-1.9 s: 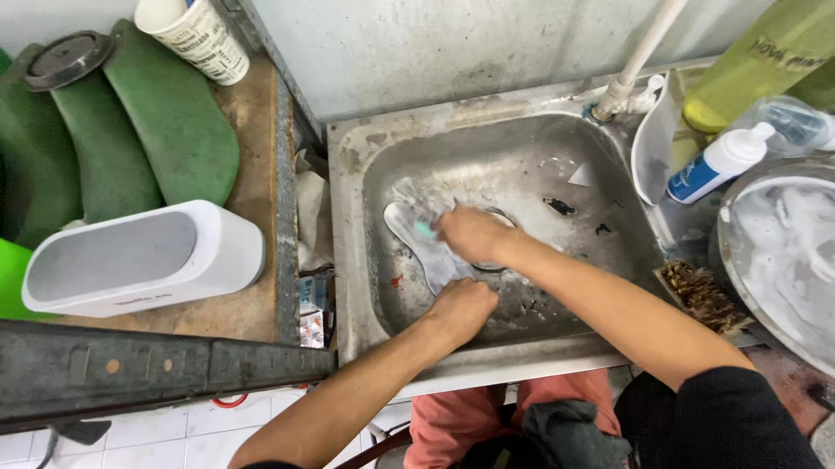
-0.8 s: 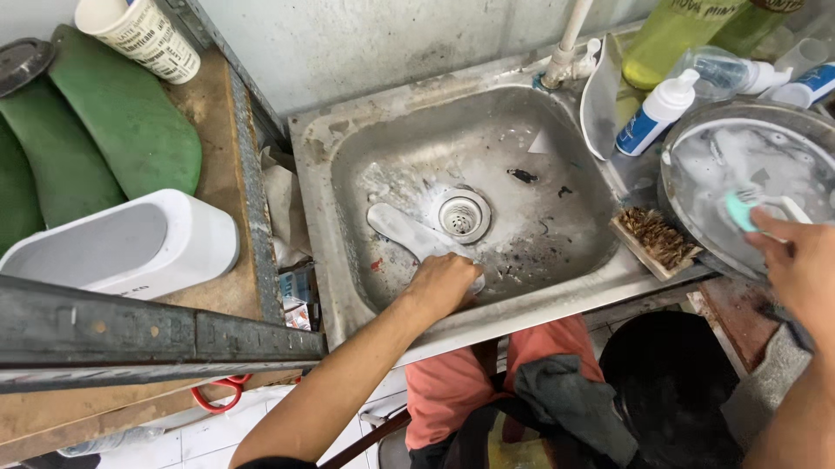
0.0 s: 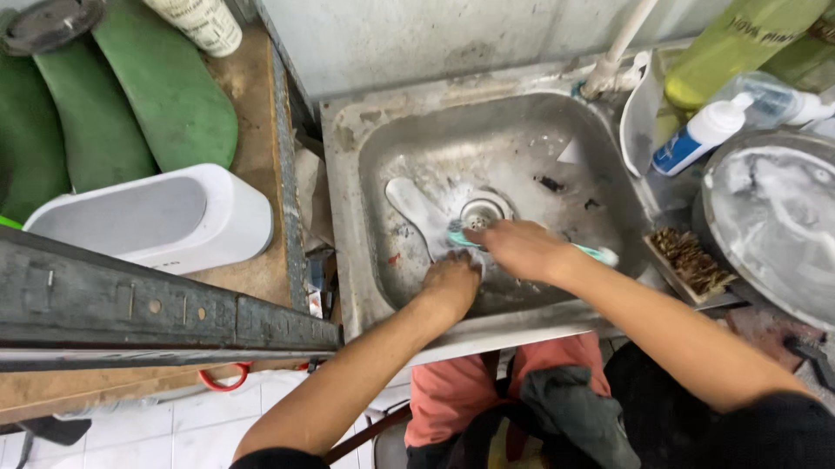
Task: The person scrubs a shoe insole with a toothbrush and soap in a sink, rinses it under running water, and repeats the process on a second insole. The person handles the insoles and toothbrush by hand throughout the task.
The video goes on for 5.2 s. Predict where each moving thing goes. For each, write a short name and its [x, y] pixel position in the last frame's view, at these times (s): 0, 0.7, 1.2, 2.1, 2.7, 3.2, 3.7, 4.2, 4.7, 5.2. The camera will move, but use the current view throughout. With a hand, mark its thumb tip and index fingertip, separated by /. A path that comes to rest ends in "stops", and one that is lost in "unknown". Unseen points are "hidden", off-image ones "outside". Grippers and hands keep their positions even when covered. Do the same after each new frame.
grey shoe insole: [428, 224] [425, 221] [415, 223] [424, 239] [437, 237] [439, 236] [450, 243] [449, 242] [423, 213] [425, 208]
teal toothbrush: [528, 246] [540, 248] [457, 209] [439, 203] [444, 199] [437, 196] [699, 213] [806, 283] [605, 250] [534, 252]
left hand: [472, 278]/[473, 273] [474, 272]/[480, 282] [466, 264]/[468, 260] [467, 291]/[474, 292] [471, 297]/[474, 296] [471, 297]/[476, 297] [423, 260]/[453, 223] [434, 259]/[418, 212] [462, 269]/[434, 238] [467, 260]/[462, 258]
right hand: [502, 250]/[470, 248] [493, 252]/[496, 257] [431, 215]/[428, 218] [414, 203]/[404, 193] [415, 193]/[408, 190] [416, 202]/[412, 207] [652, 196]/[629, 164] [757, 268]/[750, 250] [539, 236]/[513, 225] [492, 249]/[486, 248]

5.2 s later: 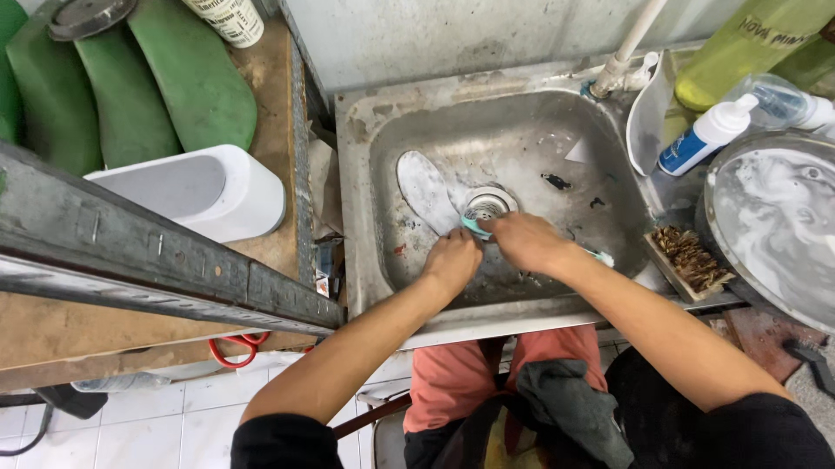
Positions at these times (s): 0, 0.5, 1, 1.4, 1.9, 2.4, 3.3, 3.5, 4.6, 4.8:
grey shoe insole: [432, 199] [431, 215] [429, 219] [430, 220] [441, 225] [444, 227] [440, 226] [442, 227] stops
teal toothbrush: [535, 244] [528, 240] [475, 199] [495, 216] [502, 211] [473, 193] [491, 217] [448, 187] [467, 215] [450, 202]
left hand: [471, 250]/[466, 249] [482, 266]/[478, 273] [480, 267]/[479, 277] [483, 266]/[463, 252] [483, 271]/[479, 280] [485, 272]/[482, 281] [485, 273]/[485, 283] [484, 271]/[484, 281] stops
right hand: [495, 239]/[489, 238] [483, 239]/[484, 245] [442, 194]/[444, 203] [460, 220]/[455, 224] [461, 212]/[465, 218] [446, 186]/[451, 193] [455, 221]/[456, 230] [428, 185]/[430, 193] [443, 213]/[447, 221] [422, 197]/[424, 204]

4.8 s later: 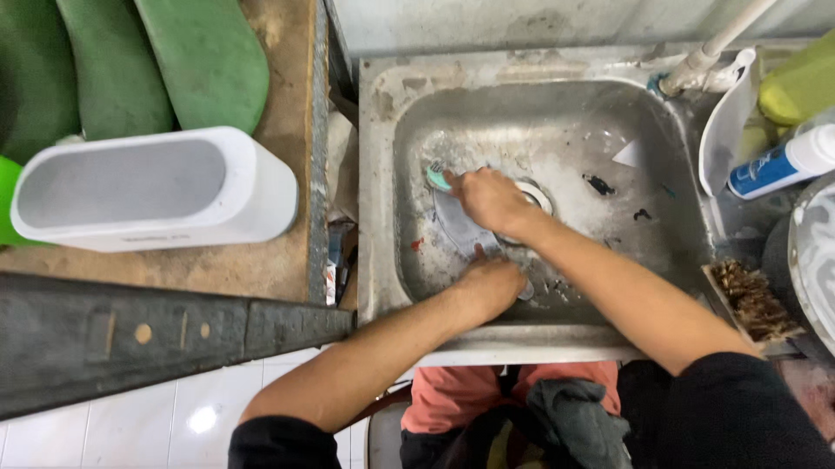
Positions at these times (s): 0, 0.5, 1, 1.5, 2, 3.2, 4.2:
teal toothbrush: [485, 205] [493, 212] [495, 201] [506, 207] [540, 220] outside [570, 254]
left hand: [515, 276]/[507, 286] [519, 280]/[513, 289] [511, 276]/[512, 288] [513, 281]/[509, 286] [508, 278]/[510, 288] [490, 248]/[500, 240] [459, 256]/[457, 185]
right hand: [454, 196]/[454, 203] [460, 204]/[462, 206] [464, 191]/[468, 196] [481, 187]/[484, 191] [501, 217]/[492, 215] outside [531, 250]/[525, 253]

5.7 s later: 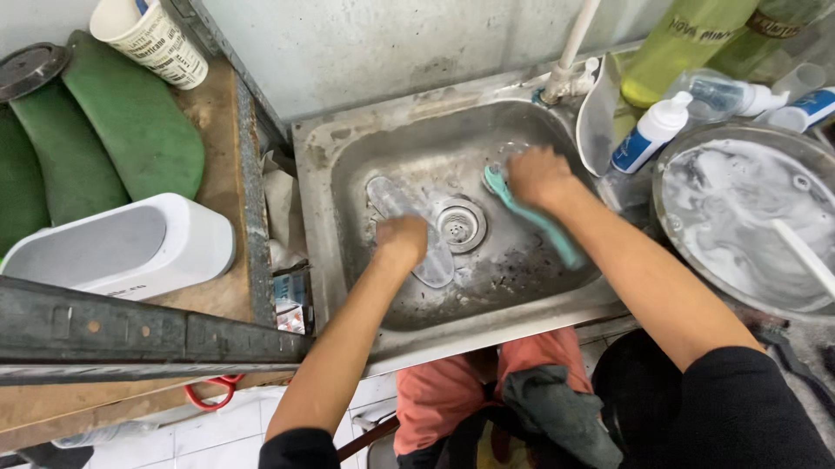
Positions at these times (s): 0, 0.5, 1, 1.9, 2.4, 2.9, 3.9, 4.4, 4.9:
grey shoe insole: [412, 229] [417, 237] [418, 235] [417, 232] [425, 223] [456, 180] [472, 170] [483, 153] [482, 131]
teal toothbrush: [532, 216] [489, 236] stops
white swivel faucet: [577, 36] [590, 3] outside outside outside stops
left hand: [411, 243]/[412, 235] [407, 227]/[380, 175] [408, 225]/[385, 170] [409, 226]/[388, 169] [409, 169]/[405, 149] [450, 131]/[448, 112] [468, 113]/[473, 103] [487, 92]/[490, 95] [459, 115]/[467, 135]
right hand: [521, 163]/[522, 170] [552, 84]/[561, 64] outside outside/[506, 3] [585, 79]/[596, 63] [534, 99]/[544, 95] [490, 97]/[486, 112] [495, 97]/[490, 112] [510, 80]/[504, 89]

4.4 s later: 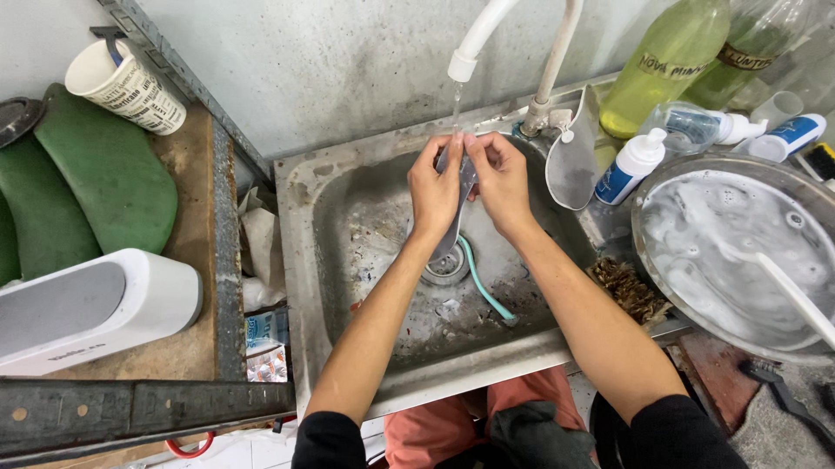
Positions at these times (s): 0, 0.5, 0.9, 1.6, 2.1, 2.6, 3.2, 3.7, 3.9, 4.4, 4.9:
grey shoe insole: [458, 195] [456, 173] [457, 162] [478, 132] [474, 147] [468, 148] [477, 139] [459, 152] [470, 168] [469, 178] [451, 172]
left hand: [459, 137]/[463, 139] [433, 159]/[443, 176] [425, 167]/[432, 183] [467, 172]/[451, 177] [429, 164]/[448, 177] [421, 161]/[447, 166] [449, 161]/[448, 160] [467, 197]/[453, 179] [466, 214]/[457, 196] [461, 196]/[456, 203] [439, 179]/[431, 182]
right hand: [468, 140]/[464, 155] [482, 126]/[476, 133] [473, 120]/[470, 117] [480, 120]/[473, 121] [483, 122]/[464, 128] [477, 127]/[448, 134] [490, 122]/[461, 128] [454, 143]/[451, 155] [471, 130]/[464, 142] [516, 104]/[465, 122] [485, 84]/[460, 127]

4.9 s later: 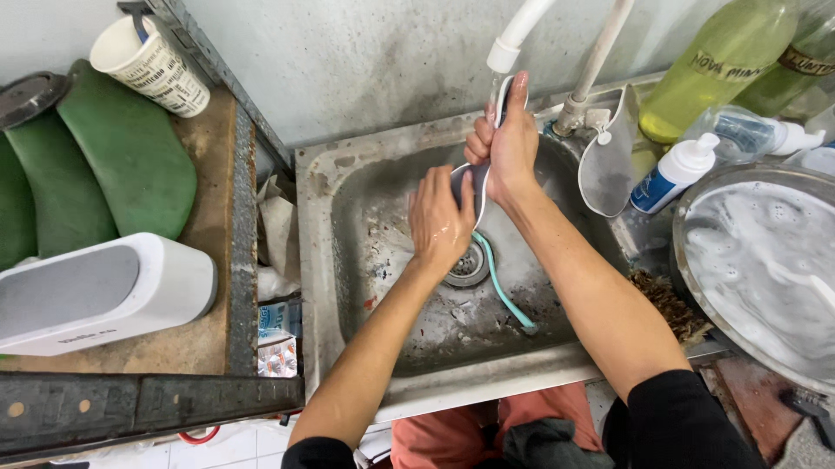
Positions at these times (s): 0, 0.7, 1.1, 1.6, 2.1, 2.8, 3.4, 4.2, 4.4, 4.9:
grey shoe insole: [480, 169] [508, 138] [480, 134] [481, 138] [514, 119] [523, 124] [537, 106] [492, 125] [490, 126] [485, 123]
left hand: [467, 177]/[458, 180] [489, 138]/[488, 157] [445, 159]/[424, 157] [423, 162]/[430, 156] [421, 163]/[437, 156] [478, 202]/[490, 196] [482, 186]/[492, 182] [475, 175]/[468, 161] [478, 174]/[474, 155] [467, 169]/[467, 162]
right hand: [526, 76]/[494, 122] [521, 101]/[525, 93] [523, 107]/[531, 103] [502, 115]/[501, 113] [520, 110]/[519, 107] [532, 109]/[536, 121] [535, 114]/[551, 130] [494, 125]/[494, 144] [491, 126]/[495, 145] [481, 130]/[482, 144]

